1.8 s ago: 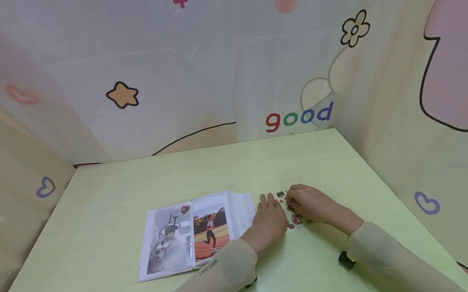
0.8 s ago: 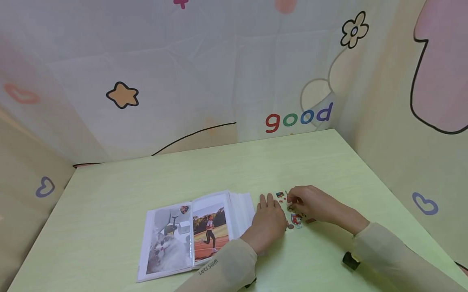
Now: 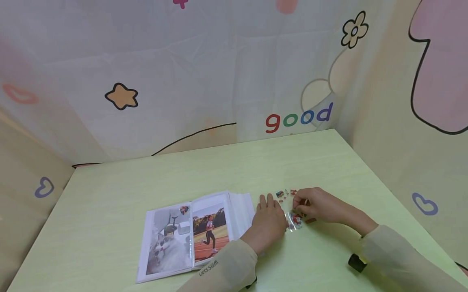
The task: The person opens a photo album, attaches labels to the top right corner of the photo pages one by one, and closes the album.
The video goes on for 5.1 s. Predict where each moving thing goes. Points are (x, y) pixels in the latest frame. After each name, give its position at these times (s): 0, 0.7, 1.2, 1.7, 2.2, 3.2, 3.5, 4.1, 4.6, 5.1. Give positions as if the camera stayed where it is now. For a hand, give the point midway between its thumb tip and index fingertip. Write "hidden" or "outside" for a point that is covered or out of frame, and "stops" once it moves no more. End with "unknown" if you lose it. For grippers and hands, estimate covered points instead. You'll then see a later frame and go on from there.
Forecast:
yellow cartoon sticker: (295, 212) (295, 212) (296, 212) (295, 212) (294, 211) (308, 205) (302, 206) (304, 209) (305, 204) (293, 197)
left hand: (281, 207) (279, 206) (282, 207) (283, 208) (283, 206) (284, 207) (283, 209) (279, 208) (282, 205) (255, 200)
right hand: (295, 205) (297, 207) (298, 206) (297, 206) (297, 205) (307, 199) (302, 201) (305, 202) (304, 198) (294, 193)

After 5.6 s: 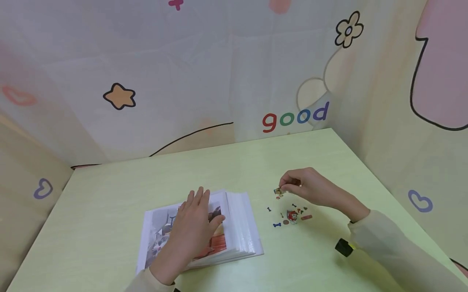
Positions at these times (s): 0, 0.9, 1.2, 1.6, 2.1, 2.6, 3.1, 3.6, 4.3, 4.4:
yellow cartoon sticker: (280, 192) (267, 194) (258, 195) (241, 197) (226, 199) (220, 201) stops
left hand: (220, 200) (220, 215) (223, 218) stops
right hand: (282, 188) (267, 188) (260, 189) (243, 191) (228, 193) (223, 194) (222, 196) (222, 195) (222, 193) (223, 190)

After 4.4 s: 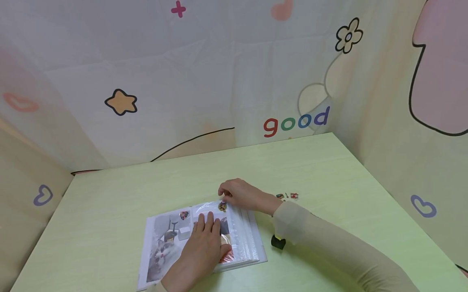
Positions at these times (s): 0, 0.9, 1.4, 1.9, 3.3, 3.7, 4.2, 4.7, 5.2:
right hand: (225, 195) (226, 213) (226, 215) (229, 210) (228, 211) (226, 218) (229, 209) (229, 206) (225, 220)

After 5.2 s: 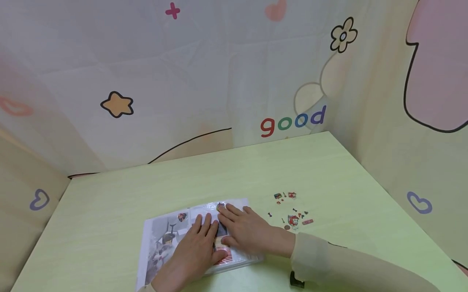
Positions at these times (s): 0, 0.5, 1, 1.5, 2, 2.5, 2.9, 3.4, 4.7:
yellow cartoon sticker: (220, 206) (220, 206) (220, 206) (220, 206) (220, 206) (220, 206) (220, 206) (220, 206) (209, 197)
right hand: (223, 220) (224, 214) (225, 210) (223, 213) (222, 219) (224, 211) (226, 210) (231, 204) (228, 204)

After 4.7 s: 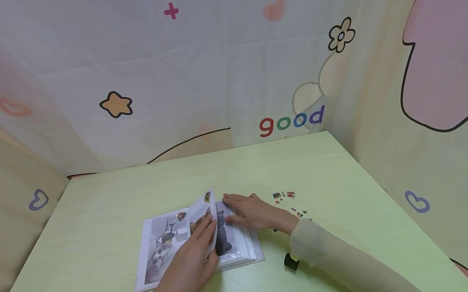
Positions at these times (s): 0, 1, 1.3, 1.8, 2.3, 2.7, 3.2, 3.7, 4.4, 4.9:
left hand: (218, 228) (175, 219) (166, 223) (162, 234) (168, 241) (175, 243) (177, 243) (180, 224) (207, 207) (230, 202)

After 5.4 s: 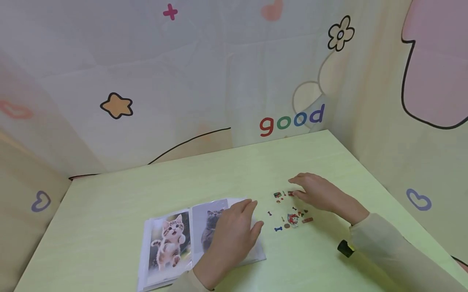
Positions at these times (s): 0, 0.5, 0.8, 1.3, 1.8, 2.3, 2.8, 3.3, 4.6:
red cartoon sticker: (291, 194) (291, 194) (291, 194) (291, 193) (291, 193) (290, 193) (291, 192) (292, 192) (302, 187)
left hand: (259, 207) (273, 209) (277, 207) stops

